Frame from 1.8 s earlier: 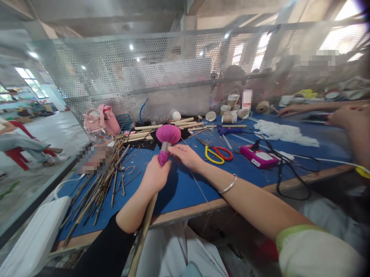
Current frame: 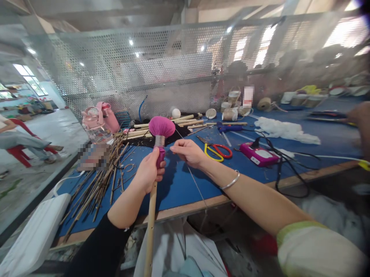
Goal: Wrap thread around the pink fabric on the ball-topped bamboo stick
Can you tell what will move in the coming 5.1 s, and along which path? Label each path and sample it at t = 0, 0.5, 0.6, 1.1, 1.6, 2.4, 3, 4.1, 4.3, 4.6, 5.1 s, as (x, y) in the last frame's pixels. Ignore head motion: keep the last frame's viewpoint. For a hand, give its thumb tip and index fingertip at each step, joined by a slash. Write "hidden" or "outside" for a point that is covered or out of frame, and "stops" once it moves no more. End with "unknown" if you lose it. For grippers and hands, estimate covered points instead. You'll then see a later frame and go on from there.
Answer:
bamboo stick with pink fabric ball top: (159, 157) (163, 159) (162, 160) (159, 158) (159, 159) (164, 163) (164, 158) (161, 156) stops
left hand: (161, 146)/(162, 157) (160, 148)/(165, 164) (160, 147)/(166, 165) (166, 155)/(163, 159) (164, 150)/(164, 156) (161, 148)/(171, 161) (166, 148)/(164, 155) (169, 152)/(163, 154) (157, 146)/(162, 152) (154, 147)/(161, 159) (156, 147)/(159, 163)
right hand: (169, 147)/(175, 152) (171, 152)/(165, 150) (170, 152)/(167, 152) (164, 157)/(167, 158) (168, 154)/(171, 156) (165, 154)/(172, 156) (170, 149)/(174, 151) (167, 151)/(171, 156) (172, 149)/(173, 152) (170, 147)/(173, 152) (173, 146)/(175, 150)

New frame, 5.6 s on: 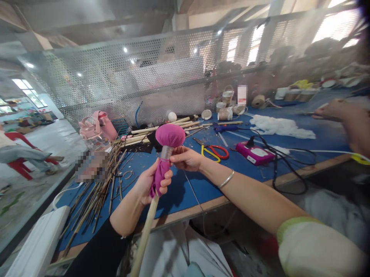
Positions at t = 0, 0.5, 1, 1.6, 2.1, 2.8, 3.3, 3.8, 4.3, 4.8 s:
bamboo stick with pink fabric ball top: (162, 169) (156, 187) (159, 206) (161, 191) (153, 203) (157, 239) (171, 216) (161, 221) (161, 225) (165, 240)
thin grey thread: (185, 173) (177, 179) (179, 194) (177, 194) (165, 206) (171, 224) (178, 214) (171, 224) (175, 223) (179, 222)
left hand: (160, 159)/(170, 166) (162, 179)/(163, 187) (155, 189)/(156, 217) (164, 192)/(162, 185) (156, 199)/(161, 200) (151, 213)/(161, 259) (167, 212)/(175, 213) (162, 216)/(165, 227) (161, 218)/(164, 230) (157, 219)/(169, 254)
right hand: (170, 159)/(168, 159) (161, 180)/(167, 181) (167, 196)/(170, 188) (164, 190)/(165, 186) (165, 207)/(182, 222) (166, 225)/(188, 239) (171, 217)/(172, 208) (172, 226)/(184, 245) (175, 222)/(194, 240) (173, 223)/(186, 232)

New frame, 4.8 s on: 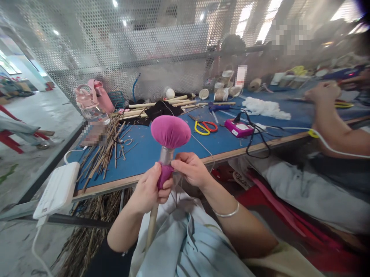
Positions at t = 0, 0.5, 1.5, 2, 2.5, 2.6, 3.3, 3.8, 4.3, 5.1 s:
bamboo stick with pink fabric ball top: (164, 173) (167, 162) (162, 170) (167, 162) (161, 166) (160, 166) (168, 173) (161, 167) (163, 173) (169, 168)
left hand: (158, 160)/(167, 182) (172, 161)/(170, 160) (156, 156)/(170, 171) (167, 158)/(171, 167) (159, 158)/(162, 168) (158, 158)/(161, 169) (165, 159)/(176, 178) (169, 164)/(167, 171) (159, 161)/(169, 176) (164, 156)/(175, 176)
right hand: (171, 161)/(179, 170) (168, 155)/(169, 155) (172, 159)/(177, 165) (170, 161)/(169, 159) (171, 161)/(176, 165) (171, 160)/(176, 165) (176, 167)/(172, 163) (170, 160)/(171, 163) (174, 162)/(176, 172) (174, 160)/(173, 158)

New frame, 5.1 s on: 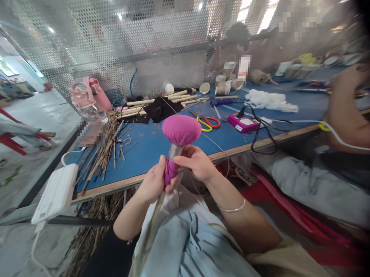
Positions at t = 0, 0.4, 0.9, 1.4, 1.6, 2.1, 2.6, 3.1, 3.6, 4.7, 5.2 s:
bamboo stick with pink fabric ball top: (170, 168) (167, 167) (163, 164) (170, 172) (170, 166) (162, 167) (161, 170) (167, 178) (163, 154) (164, 160) (159, 151)
thin grey thread: (177, 158) (174, 156) (175, 159) (182, 162) (178, 158) (175, 160) (174, 161) (180, 164) (174, 147) (173, 150) (166, 144)
right hand: (175, 161)/(174, 159) (174, 157)/(176, 161) (177, 156)/(188, 166) (180, 166)/(177, 163) (174, 159)/(175, 159) (176, 156)/(185, 169) (175, 157)/(185, 175) (177, 167)/(182, 170) (169, 148)/(168, 146) (168, 150)/(181, 159) (163, 143)/(171, 155)

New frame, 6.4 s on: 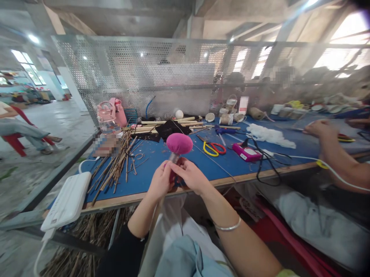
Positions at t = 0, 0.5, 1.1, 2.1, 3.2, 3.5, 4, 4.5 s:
left hand: (172, 160)/(173, 169) (169, 159)/(171, 169) (168, 160)/(177, 177) (168, 161)/(169, 169) (175, 166)/(172, 164) (172, 163)/(171, 167) (172, 162)/(171, 168) (167, 162)/(170, 171)
right hand: (171, 164)/(176, 168) (175, 164)/(178, 179) (176, 169)/(169, 163) (175, 164)/(183, 175) unknown

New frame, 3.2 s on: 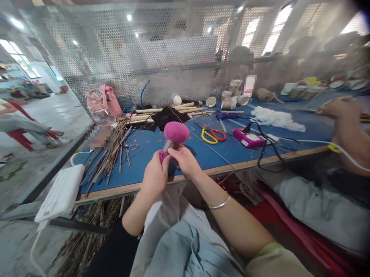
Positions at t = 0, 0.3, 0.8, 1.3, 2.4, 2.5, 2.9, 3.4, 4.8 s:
bamboo stick with pink fabric ball top: (164, 156) (159, 156) (160, 159) (158, 162) (164, 157) stops
left hand: (168, 156)/(165, 154) (164, 153)/(165, 157) (163, 152)/(163, 158) (158, 152)/(162, 162) (165, 156)/(166, 156) (166, 157)/(167, 156) (169, 159)/(169, 157) (167, 158)/(169, 159) (169, 155)/(168, 162)

